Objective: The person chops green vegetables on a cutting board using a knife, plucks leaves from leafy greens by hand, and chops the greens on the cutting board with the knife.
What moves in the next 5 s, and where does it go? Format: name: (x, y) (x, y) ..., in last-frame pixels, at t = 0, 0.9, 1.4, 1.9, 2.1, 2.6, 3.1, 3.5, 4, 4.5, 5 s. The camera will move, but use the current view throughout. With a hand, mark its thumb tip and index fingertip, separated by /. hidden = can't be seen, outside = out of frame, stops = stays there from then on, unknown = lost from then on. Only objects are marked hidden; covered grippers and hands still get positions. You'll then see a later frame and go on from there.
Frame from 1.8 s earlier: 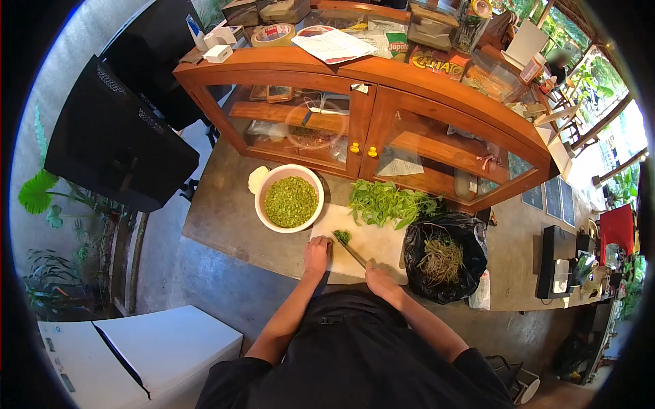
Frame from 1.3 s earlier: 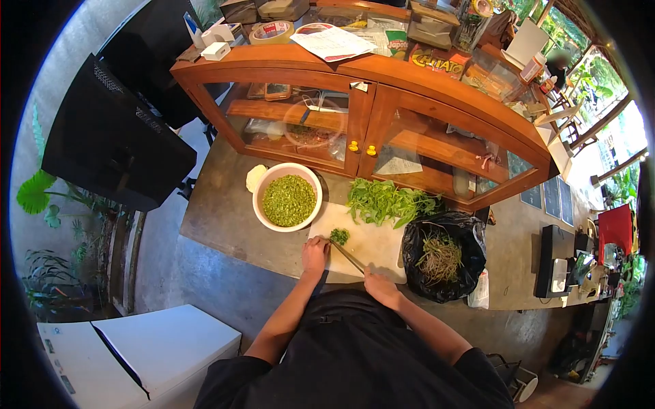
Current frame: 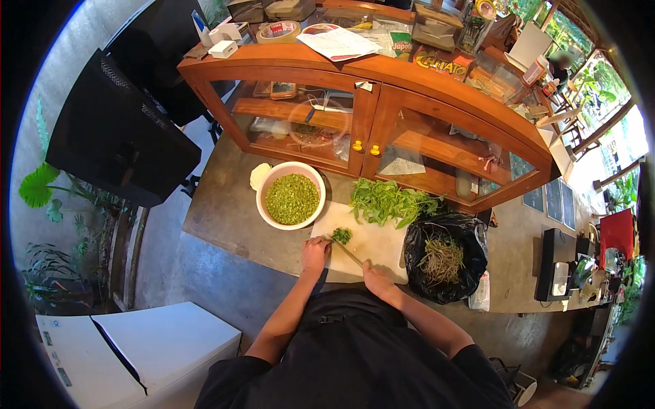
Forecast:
kitchen knife: (352, 257) (347, 255) (355, 259) (355, 256) (356, 256) (364, 249) (376, 242) (396, 241) (401, 244) (407, 218) (407, 218)
small bunch of green stalks: (330, 241) (329, 242) (329, 242) (329, 246) (327, 248) (334, 241) (336, 234) (343, 235) (352, 243) hidden hidden
left hand: (329, 245)/(330, 241) (329, 244)/(328, 242) (328, 244)/(327, 242) (329, 247)/(329, 243) (326, 248)/(324, 244) (336, 243)/(332, 233) (338, 237)/(334, 228) (348, 237)/(345, 231) (360, 243)/(359, 239) (377, 216)/(372, 213) (374, 215)/(372, 213)
right hand: (368, 270)/(368, 264) (365, 272)/(366, 268) (371, 275)/(371, 270) (365, 272)/(370, 265) (366, 274)/(370, 265) (366, 265)/(372, 258) (376, 261)/(381, 256) (383, 259)/(387, 259) (394, 255)/(399, 261) (386, 224)/(385, 223) (390, 218)/(388, 219)

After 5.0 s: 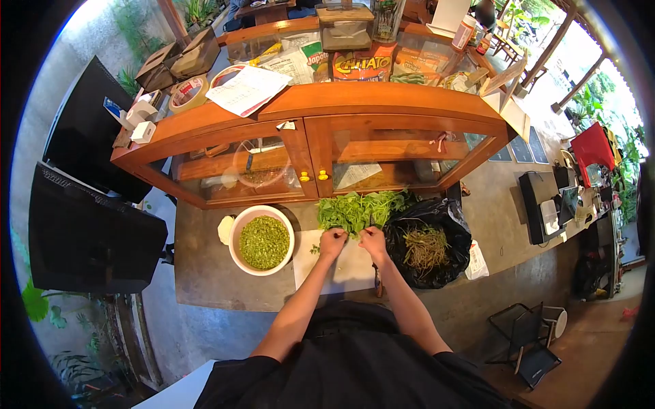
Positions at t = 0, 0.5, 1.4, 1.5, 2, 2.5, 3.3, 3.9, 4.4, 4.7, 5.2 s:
kitchen knife: (372, 225) (372, 225) (372, 225) (372, 225) (372, 225) (372, 225) (372, 225) (372, 260) (377, 259) (364, 261) (343, 286)
leafy green sprig: (352, 234) (342, 250) (341, 271) (343, 272) (340, 270) (338, 277) (329, 279) (322, 286) (336, 277) (327, 273) (314, 269)
left hand: (345, 231)/(343, 229) (335, 245)/(334, 245) (335, 263)/(339, 266) (334, 263)/(338, 266) (333, 261)/(339, 265) (335, 262)/(340, 266) (323, 268)/(328, 264) (322, 272)/(323, 269) (338, 265)/(336, 263) (328, 264)/(327, 261) (315, 266)/(313, 263)
right hand: (361, 228)/(360, 230) (365, 249)/(362, 245) (341, 274)/(343, 268) (344, 271)/(344, 267) (345, 263)/(345, 253) (348, 283)/(343, 283) (352, 289)/(345, 286) (373, 266)/(383, 260) (373, 267)/(383, 265) (365, 272)/(372, 264) (365, 290)/(364, 281)

